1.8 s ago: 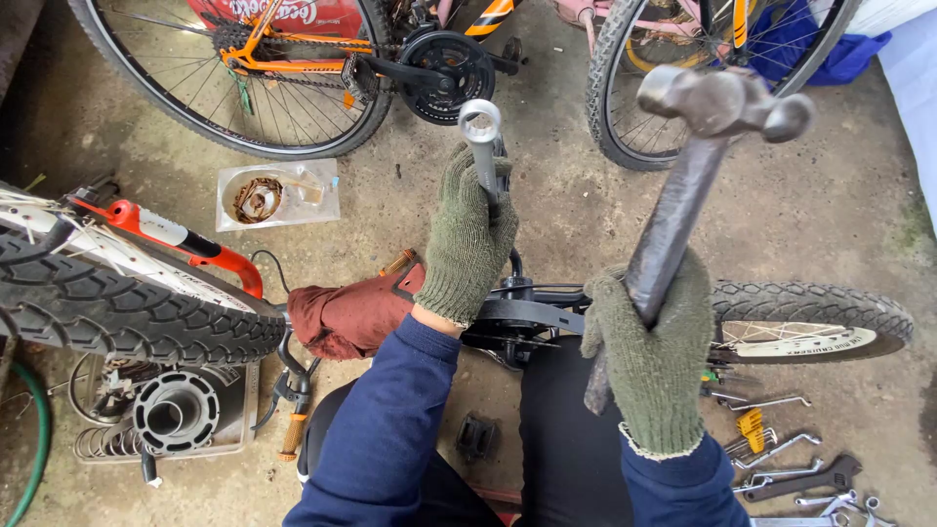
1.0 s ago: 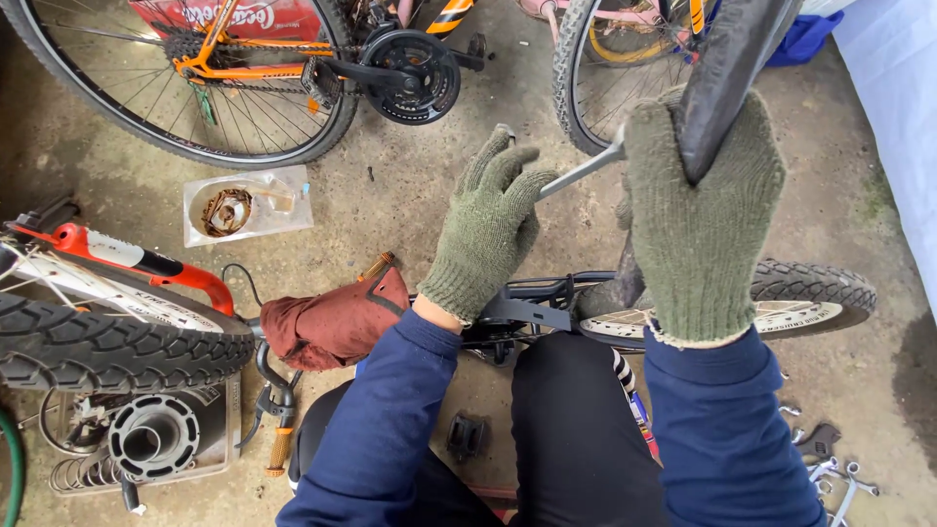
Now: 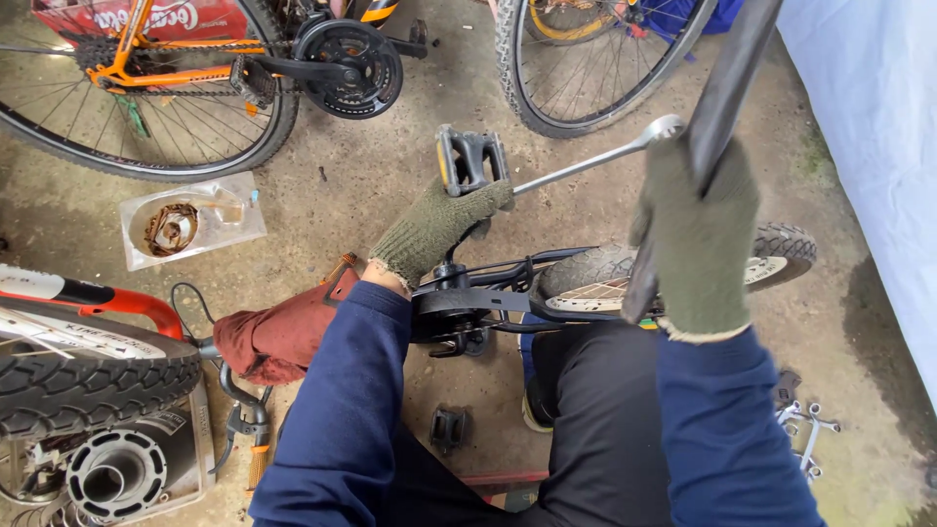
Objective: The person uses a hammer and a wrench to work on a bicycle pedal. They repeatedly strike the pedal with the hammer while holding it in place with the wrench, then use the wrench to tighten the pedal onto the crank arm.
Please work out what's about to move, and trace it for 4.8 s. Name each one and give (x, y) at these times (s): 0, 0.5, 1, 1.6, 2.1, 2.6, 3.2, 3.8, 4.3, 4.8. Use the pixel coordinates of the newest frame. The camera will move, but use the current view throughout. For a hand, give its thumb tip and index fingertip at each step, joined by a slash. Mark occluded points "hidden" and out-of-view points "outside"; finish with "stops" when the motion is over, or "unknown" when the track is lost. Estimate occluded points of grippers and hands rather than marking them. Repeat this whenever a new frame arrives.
ball-peen hammer: (728, 88) (739, 262) (738, 238) (656, 231) (659, 205) (589, 239) (610, 222) (692, 102) (702, 105) (720, 110)
long silver combination wrench: (583, 167) (584, 163) (604, 166) (570, 177) (565, 189) (539, 188) (529, 189) (535, 182) (522, 174) (553, 181)
black bicycle pedal with crank arm: (471, 160) (475, 160) (489, 157) (476, 160) (457, 159) (432, 166) (421, 169) (429, 160) (432, 159) (442, 163)
left hand: (506, 192)/(506, 202) (508, 194)/(490, 175) (533, 190)/(502, 207) (513, 180)/(501, 194) (489, 179)/(483, 192) (470, 171)/(474, 175) (458, 167)/(468, 185) (448, 171)/(464, 195) (396, 137)/(450, 156) (492, 191)/(465, 175)
right hand: (658, 136)/(667, 160) (655, 311)/(670, 311) (695, 328)/(753, 272) (628, 296)/(681, 255) (617, 276)/(680, 240) (564, 293)/(608, 262) (580, 282)/(619, 253) (597, 145)/(616, 150) (598, 128)/(636, 130) (615, 144)/(649, 143)

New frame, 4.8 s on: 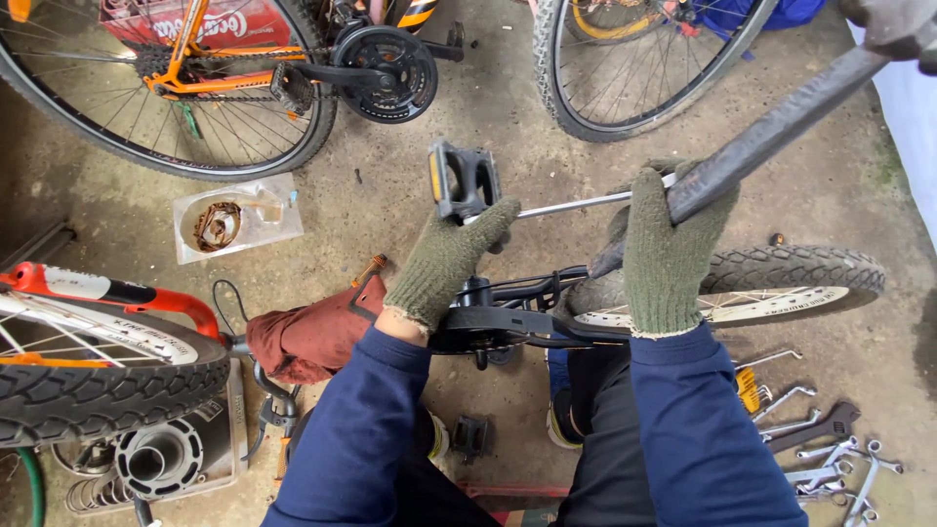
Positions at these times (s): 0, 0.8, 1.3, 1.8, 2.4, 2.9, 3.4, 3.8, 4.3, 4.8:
ball-peen hammer: (769, 135) (598, 261) (575, 257) (623, 265) (627, 305) (644, 304) (678, 298) (764, 309) (728, 285) (734, 182)
long silver combination wrench: (578, 203) (576, 218) (583, 195) (565, 202) (570, 219) (580, 217) (580, 215) (579, 214) (578, 225) (560, 203)
left hand: (514, 211)/(489, 191) (501, 246)/(522, 220) (501, 200)/(497, 223) (490, 204)/(489, 210) (524, 205)/(505, 159) (525, 209)/(510, 210) (508, 201)/(500, 223) (506, 201)/(498, 231) (505, 204)/(498, 233) (467, 184)/(502, 201)
right hand: (647, 168)/(685, 167) (594, 310)/(621, 294) (559, 311)/(585, 296) (583, 324)/(611, 315) (606, 372)/(631, 389) (617, 369)/(635, 380) (617, 356)/(666, 350) (664, 382)/(678, 377) (625, 348)/(650, 355) (611, 184)/(645, 192)

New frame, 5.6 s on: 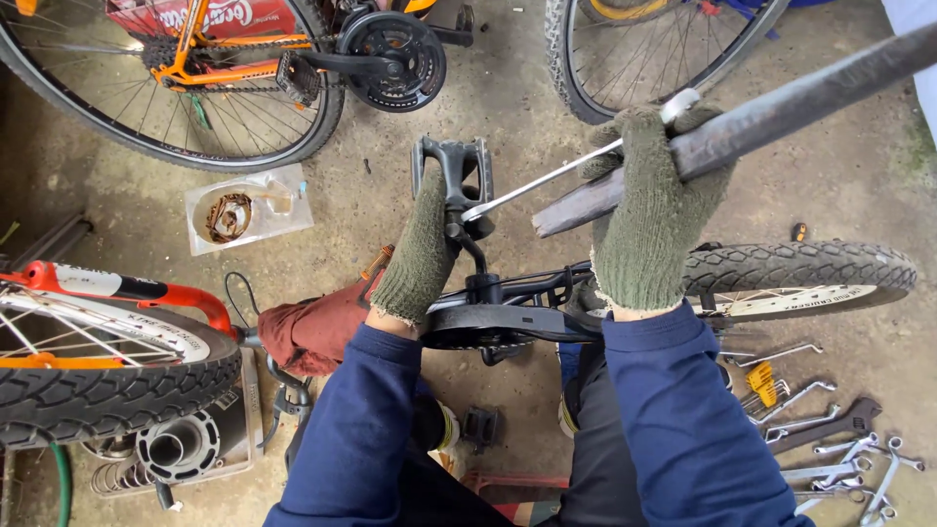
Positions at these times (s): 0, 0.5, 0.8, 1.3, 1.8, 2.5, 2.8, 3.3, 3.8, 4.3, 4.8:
ball-peen hammer: (769, 117) (749, 159) (741, 169) (734, 136) (666, 79) (538, 83) (562, 110) (587, 199) (625, 366) (594, 368) (578, 369)
long silver combination wrench: (564, 170) (539, 188) (541, 188) (533, 184) (509, 169) (400, 166) (342, 166) (333, 167) (348, 189) (414, 180) (460, 270)
black bicycle pedal with crank arm: (452, 173) (439, 175) (444, 171) (458, 169) (458, 153) (425, 155) (420, 168) (414, 171) (421, 191) (449, 181) (435, 177)
left hand: (442, 171)/(469, 156) (406, 177)/(448, 166) (413, 173)/(444, 151) (453, 230)/(451, 156) (498, 205)/(487, 137) (439, 178)/(447, 215) (401, 171)/(424, 195) (364, 163)/(411, 160) (375, 201)/(428, 196) (445, 177)/(453, 221) (475, 48)/(476, 143)
right hand: (633, 114)/(682, 127) (610, 143)/(646, 165) (614, 152)/(653, 172) (595, 131)/(636, 143) (534, 117)/(579, 114) (470, 172)/(486, 144) (503, 185)/(537, 164) (538, 270)/(555, 256) (577, 412)/(580, 402) (557, 413)/(565, 396) (553, 417)/(557, 391)

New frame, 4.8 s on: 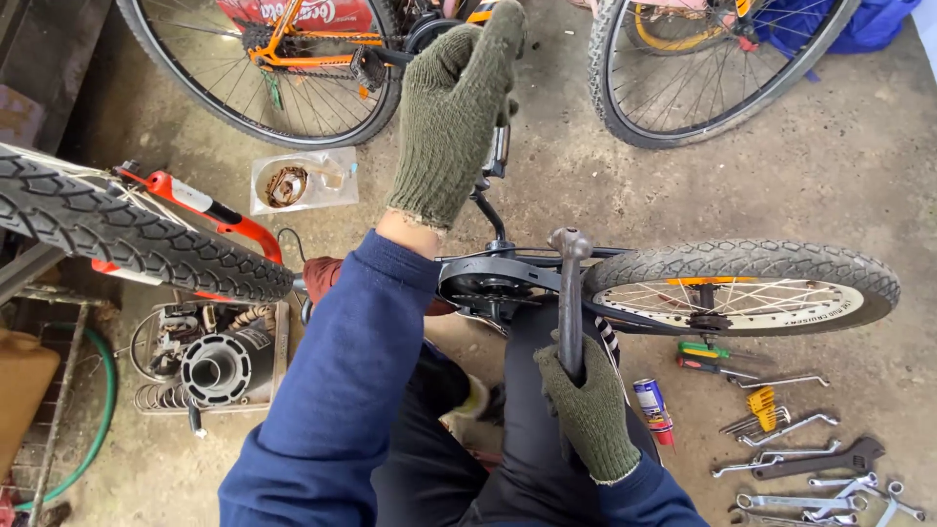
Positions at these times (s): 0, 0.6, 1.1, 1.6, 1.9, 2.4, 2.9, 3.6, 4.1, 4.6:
ball-peen hammer: (570, 319) (583, 341) (572, 274) (585, 196) (485, 240) (492, 218) (556, 206) (547, 192) (568, 204) (619, 188)
long silver combination wrench: (480, 173) (456, 147) (454, 161) (445, 162) (441, 158) (434, 150) (426, 141) hidden hidden hidden
left hand: (506, 16)/(502, 86) (445, 2)/(459, 85) (472, 46)/outside (430, 70)/outside (404, 71)/(414, 7) (413, 73)/(421, 11) (425, 69)/(449, 15) (462, 40)/(485, 21) (508, 18)/(495, 66) (496, 24)/(478, 59)
right hand: (543, 355)/(549, 337) (567, 377)/(581, 353) (556, 316)/(555, 314) (533, 239)/(532, 247) (461, 288)/(473, 277) (448, 274)/(461, 276) (511, 247)/(529, 245) (517, 238)/(543, 218) (535, 244)/(558, 224) (571, 226)/(578, 223)

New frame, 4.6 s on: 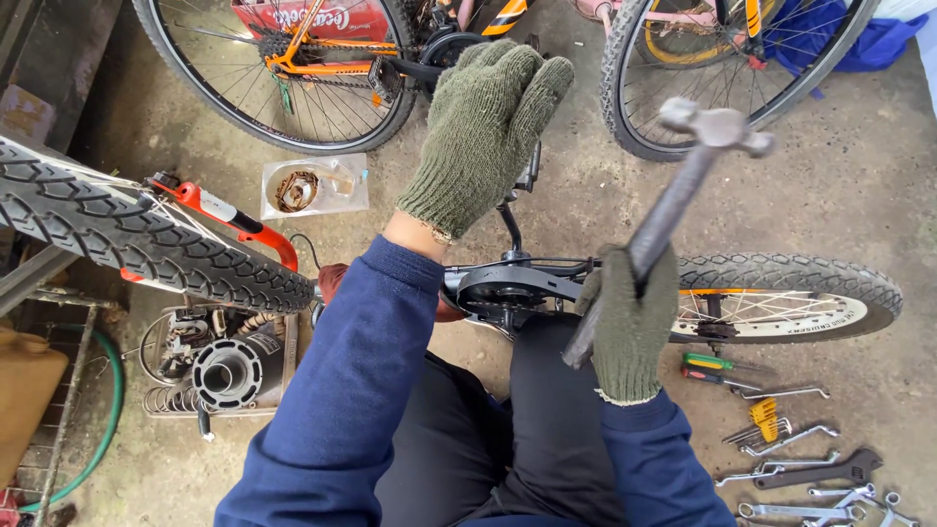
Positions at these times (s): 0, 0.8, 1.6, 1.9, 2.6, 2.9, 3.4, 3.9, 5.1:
ball-peen hammer: (662, 220) (521, 257) (556, 240) (606, 216) (518, 239) (588, 222) (577, 265) (623, 307) (587, 214)
long silver combination wrench: hidden hidden (471, 167) (464, 160) (464, 162) (462, 161) (467, 170) (470, 176) (446, 172)
left hand: (564, 71)/(538, 100) (496, 49)/(498, 82) (472, 54)/(477, 88) (448, 51)/(467, 78) (448, 51)/(457, 83) (481, 63)/(440, 96) (477, 92)/(481, 99) (459, 105)/(454, 94) (472, 84)/(413, 100)
right hand: (612, 254)/(618, 251) (490, 304)/(500, 285) (506, 275)/(509, 306) (545, 268)/(569, 260) (487, 293)/(491, 278) (538, 276)/(557, 262) (551, 326)/(560, 310) (577, 363)/(596, 367) (520, 269)/(540, 245)

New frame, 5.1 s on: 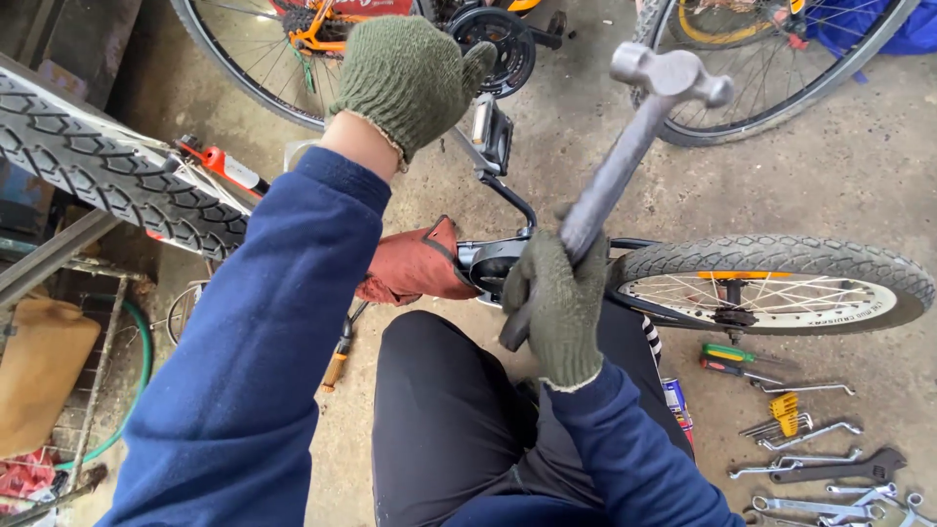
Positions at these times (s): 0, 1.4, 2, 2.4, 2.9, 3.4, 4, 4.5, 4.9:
ball-peen hammer: (608, 183) (551, 182) (615, 242) (641, 263) (688, 270) (676, 275) (630, 270) (637, 247) (638, 246)
long silver combination wrench: (463, 143) (457, 148) (439, 147) (409, 159) (391, 176) (415, 205) (418, 226) (418, 249) (397, 246)
red and black bicycle with white rims: (498, 265) (498, 265) (498, 265) (498, 265) (498, 265) (498, 265) (498, 265) (543, 267) (540, 268)
left hand: (492, 49)/(431, 67) (469, 52)/(433, 67) (436, 156)/(399, 105) (419, 171)/(381, 140) (410, 178)/(394, 164) (436, 242)/(414, 203) (451, 262)/(437, 223) (465, 280)/(444, 246) (452, 272)/(433, 240)
right hand: (536, 240)/(557, 215) (511, 234)/(522, 216) (569, 284)/(586, 276) (601, 302)/(625, 291) (653, 303)/(691, 288) (662, 320)/(680, 303) (639, 314)/(652, 292) (664, 293)/(670, 267) (660, 291)/(668, 260)

